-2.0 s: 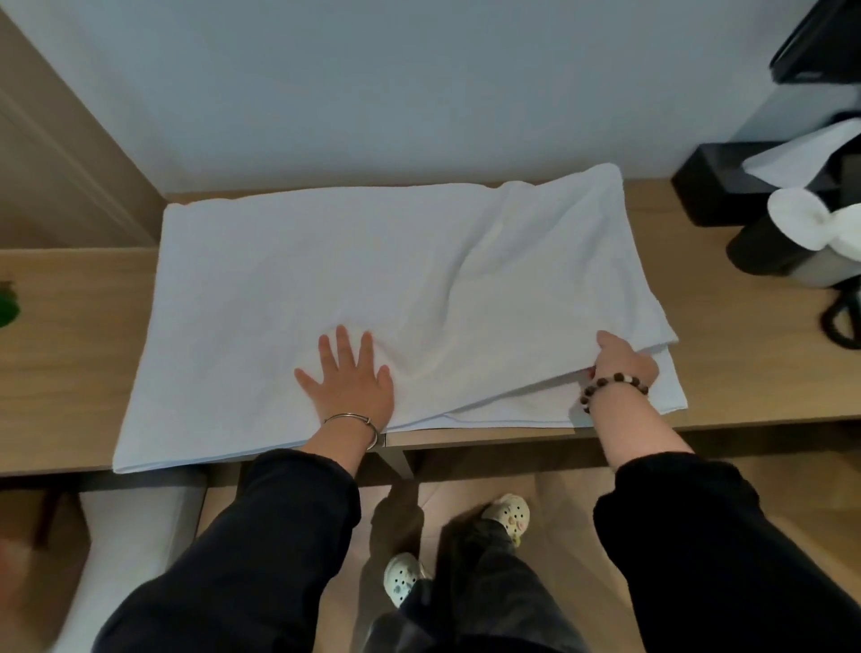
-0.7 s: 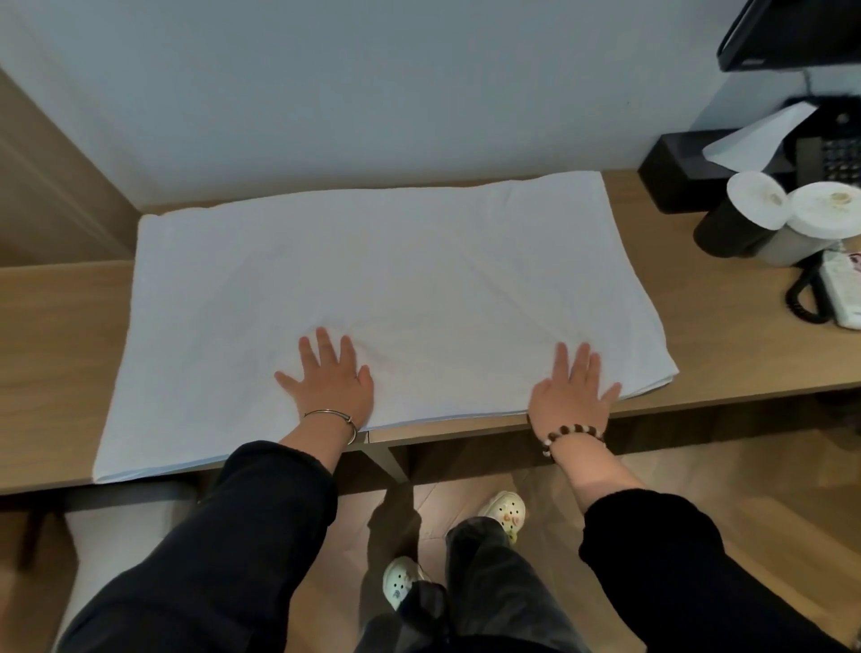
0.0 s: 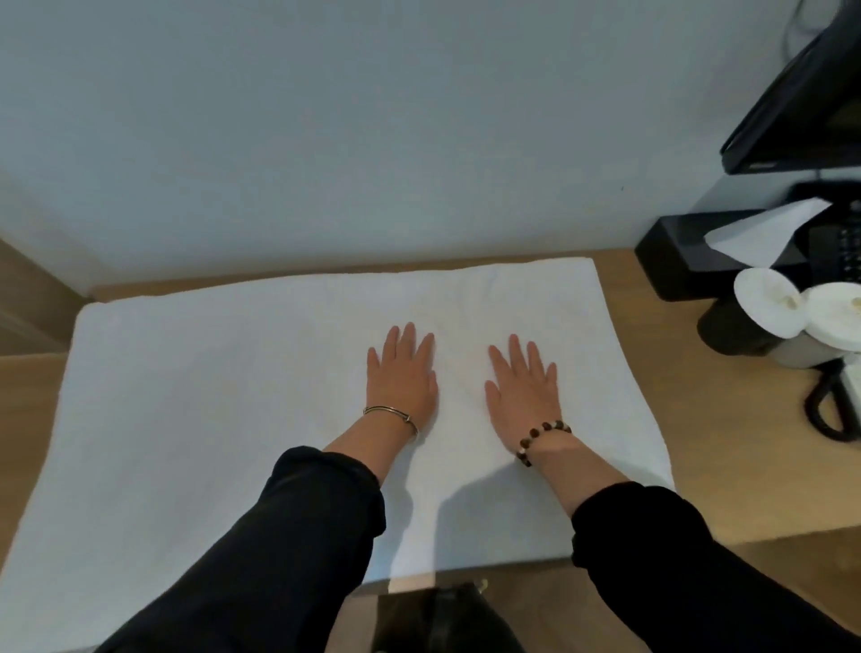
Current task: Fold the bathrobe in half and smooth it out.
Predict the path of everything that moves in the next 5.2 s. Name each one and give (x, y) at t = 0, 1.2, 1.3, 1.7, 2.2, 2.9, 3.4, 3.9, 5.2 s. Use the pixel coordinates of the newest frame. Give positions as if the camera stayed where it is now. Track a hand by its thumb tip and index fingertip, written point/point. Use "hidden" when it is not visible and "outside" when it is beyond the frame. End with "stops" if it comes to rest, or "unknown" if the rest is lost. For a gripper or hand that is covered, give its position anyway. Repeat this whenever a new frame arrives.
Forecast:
white folded bathrobe: (350, 417) (357, 407) (357, 405) (356, 406) (356, 407) (360, 398) (368, 409) (368, 393) (371, 385)
left hand: (427, 366)/(427, 328) (444, 329)/(436, 292) (444, 329)/(436, 292) (444, 331)/(438, 293) (446, 328)/(439, 291) (431, 324)/(426, 288) (352, 344)/(343, 308) (304, 327)/(297, 291) (214, 373)/(201, 337)
right hand: (491, 376)/(495, 339) (564, 260)/(569, 272) (565, 252)/(571, 276) (576, 256)/(569, 258) (578, 242)/(577, 268) (472, 331)/(479, 295) (437, 328)/(448, 293) (354, 326)/(355, 291) (286, 326)/(293, 290)

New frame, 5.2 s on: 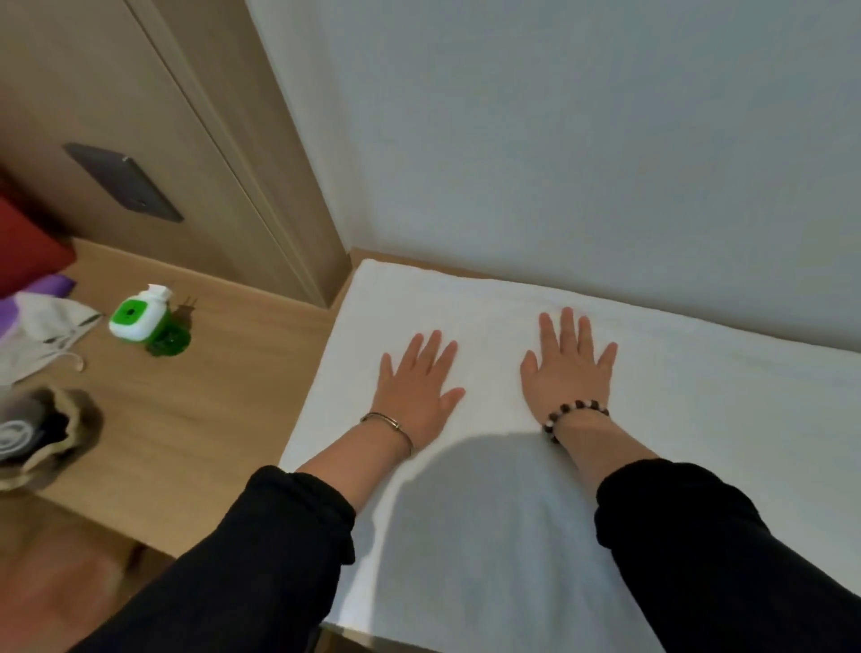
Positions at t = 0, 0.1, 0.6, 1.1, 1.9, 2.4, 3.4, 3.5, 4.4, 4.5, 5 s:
white folded bathrobe: (632, 464) (630, 467) (612, 474) (569, 492) (600, 521) (587, 520) (603, 528) (603, 529) (590, 525) (588, 526) (577, 527)
left hand: (453, 379)/(447, 335) (443, 406)/(436, 357) (378, 420)/(356, 374) (301, 505)/(296, 497) (285, 483)/(286, 473) (307, 531)/(286, 488) (301, 477)/(296, 479) (297, 478)/(301, 478) (294, 463)/(282, 468) (287, 463)/(285, 463) (257, 451)/(250, 461)
right hand: (536, 352)/(550, 312) (518, 370)/(533, 329) (481, 421)/(486, 374) (381, 513)/(373, 481) (503, 394)/(503, 400) (449, 413)/(456, 414) (475, 409)/(478, 417) (482, 405)/(496, 425) (489, 414)/(504, 435) (481, 414)/(495, 435) (477, 410)/(492, 430)

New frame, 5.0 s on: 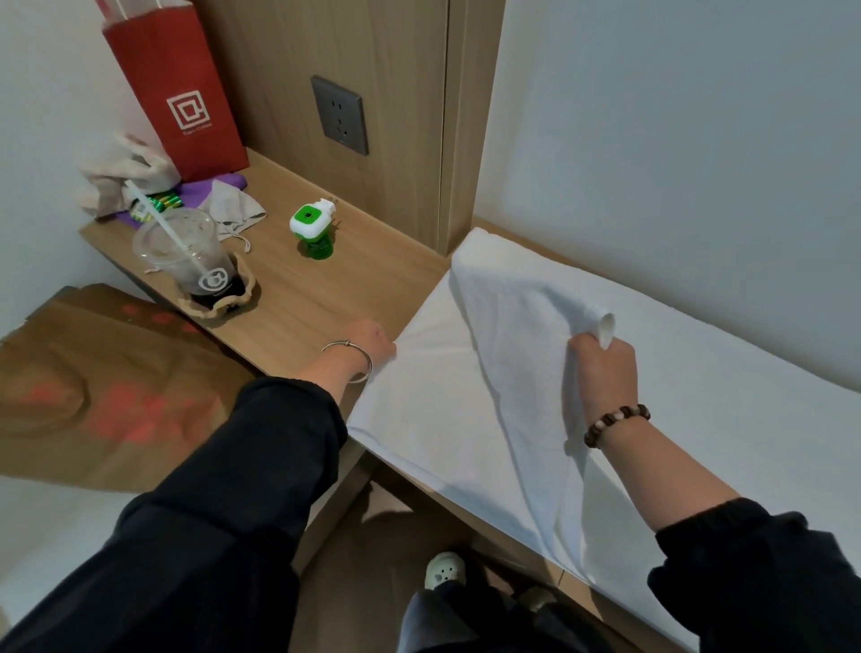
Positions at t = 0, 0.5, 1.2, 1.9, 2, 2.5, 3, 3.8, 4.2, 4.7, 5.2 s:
white folded bathrobe: (635, 447) (632, 444) (630, 443) (606, 430) (605, 431) (595, 422) (575, 423) (583, 424) (599, 435) (677, 473) (670, 467)
left hand: (379, 345)/(379, 348) (401, 351)/(400, 356) (407, 355)/(382, 357) (349, 419)/(344, 422) (351, 421)/(351, 417) (348, 394)/(352, 404) (347, 428)/(351, 418) (345, 416)/(350, 420) (336, 409)/(338, 406) (518, 452)/(515, 411) (714, 541)/(722, 493)
right hand: (581, 346)/(599, 356) (565, 350)/(579, 357) (554, 352)/(569, 358) (411, 369)/(432, 411) (400, 383)/(414, 420) (394, 410)/(380, 398) (348, 405)/(351, 403) (391, 378)/(398, 345) (418, 411)/(428, 368) (607, 489)/(614, 443) (742, 562)/(749, 512)

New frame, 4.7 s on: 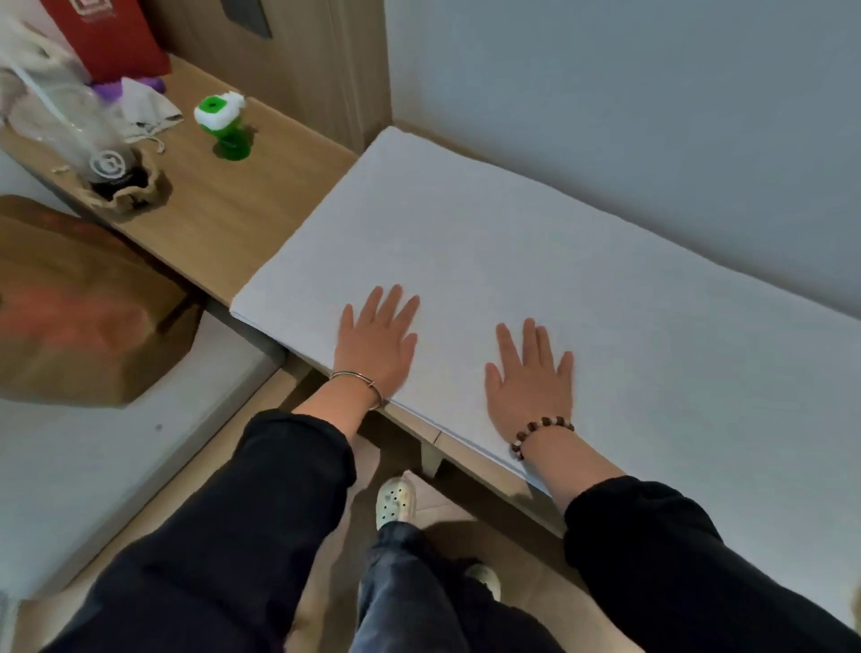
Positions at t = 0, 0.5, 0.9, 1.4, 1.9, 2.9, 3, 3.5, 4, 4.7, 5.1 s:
white folded bathrobe: (558, 343) (555, 340) (562, 330) (563, 328) (553, 332) (556, 333) (557, 333) (575, 339) (576, 334) (546, 327) (550, 330)
left hand: (410, 331)/(413, 295) (589, 404)/(602, 364) (589, 406)/(602, 361) (641, 530)/(665, 473) (629, 525)/(662, 482) (843, 615)/(811, 569) (846, 603)/(816, 581) outside/(843, 616) (778, 615)/(811, 594) (782, 526)/(768, 522) (738, 474)/(748, 421)
right hand: (494, 362)/(506, 322) (612, 421)/(625, 379) (685, 460)/(723, 430) (800, 541)/(857, 539) (810, 557)/(819, 573) (846, 602)/(832, 586) (848, 605)/(826, 586) (838, 618)/(816, 601) (838, 600)/(830, 590) (854, 470)/(852, 483) outside

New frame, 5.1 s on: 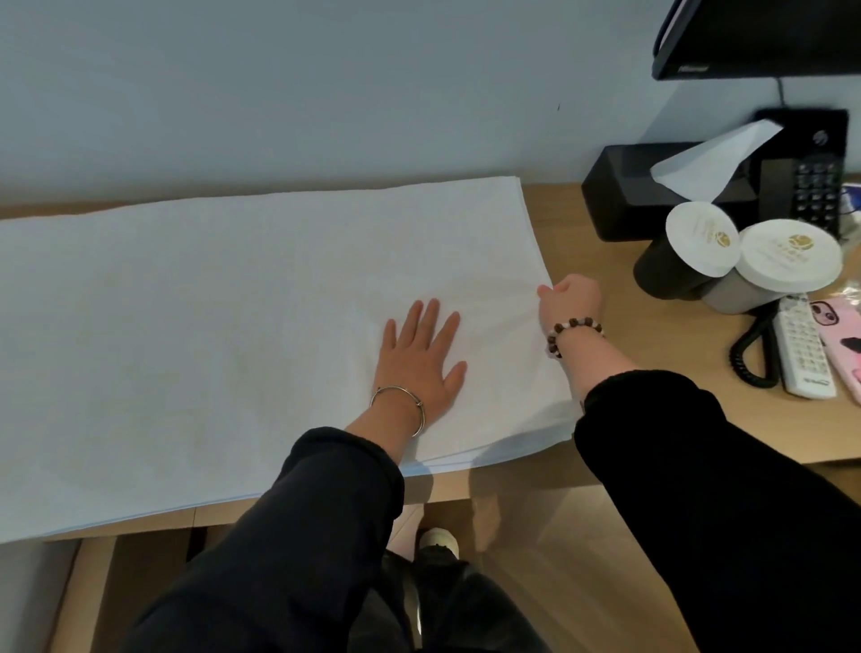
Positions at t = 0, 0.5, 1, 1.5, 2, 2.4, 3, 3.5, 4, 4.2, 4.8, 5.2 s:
white folded bathrobe: (269, 334) (263, 334) (250, 341) (255, 337) (247, 336) (245, 338) (247, 343) (261, 340) (265, 338) (269, 339) (265, 338) (258, 342)
left hand: (459, 358)/(452, 310) (460, 361)/(453, 312) (395, 340)/(394, 301) (395, 342)/(400, 303) (499, 469)/(482, 378) (466, 457)/(465, 391) (420, 456)/(434, 437) (419, 464)/(404, 393) (370, 460)/(357, 403) (346, 441)/(347, 401) (247, 487)/(254, 435) (176, 496)/(192, 436)
right hand: (544, 287)/(547, 302) (528, 284)/(535, 298) (522, 315)/(532, 339) (537, 352)/(546, 386) (533, 346)/(544, 364) (533, 345)/(547, 358) (527, 348)/(533, 366) (475, 352)/(481, 311) (471, 363)/(481, 325) stops

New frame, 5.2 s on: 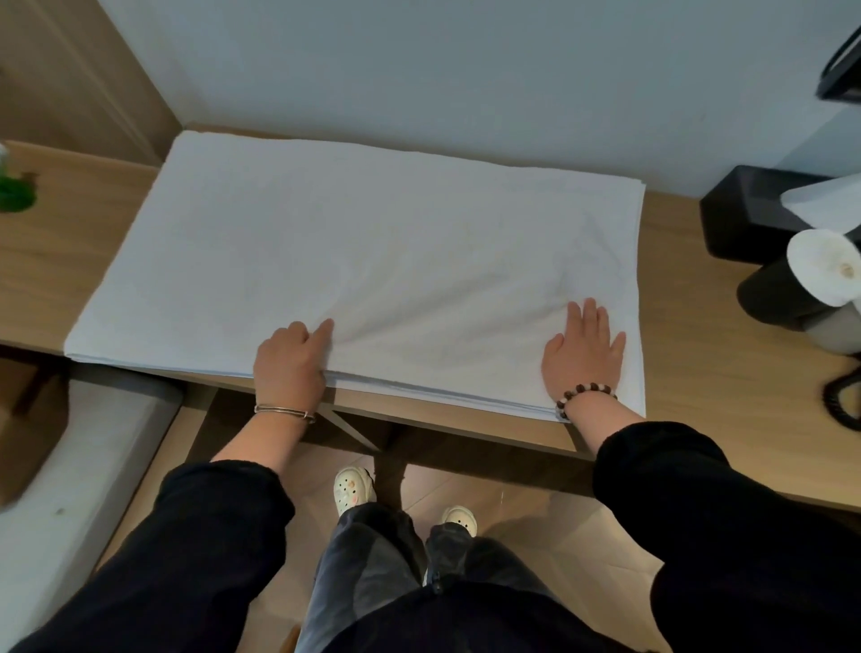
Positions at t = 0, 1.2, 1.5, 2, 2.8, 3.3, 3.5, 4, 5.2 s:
white folded bathrobe: (387, 267) (395, 278) (396, 279) (388, 273) (326, 263) stops
left hand: (298, 372)/(319, 328) (205, 379)/(223, 326) (195, 363)/(185, 327) (195, 364)/(191, 327) (105, 361)/(103, 317) (162, 318)/(149, 282) (147, 299)/(129, 271) (145, 279)/(137, 277) (149, 283)/(121, 290)
right hand: (562, 335)/(577, 302) (403, 310)/(419, 274) (407, 311)/(420, 275) (324, 288)/(330, 242) (262, 293)/(273, 257) (246, 289)/(250, 255) (232, 284)/(239, 251) (194, 242)/(194, 213) (172, 241)/(147, 237)

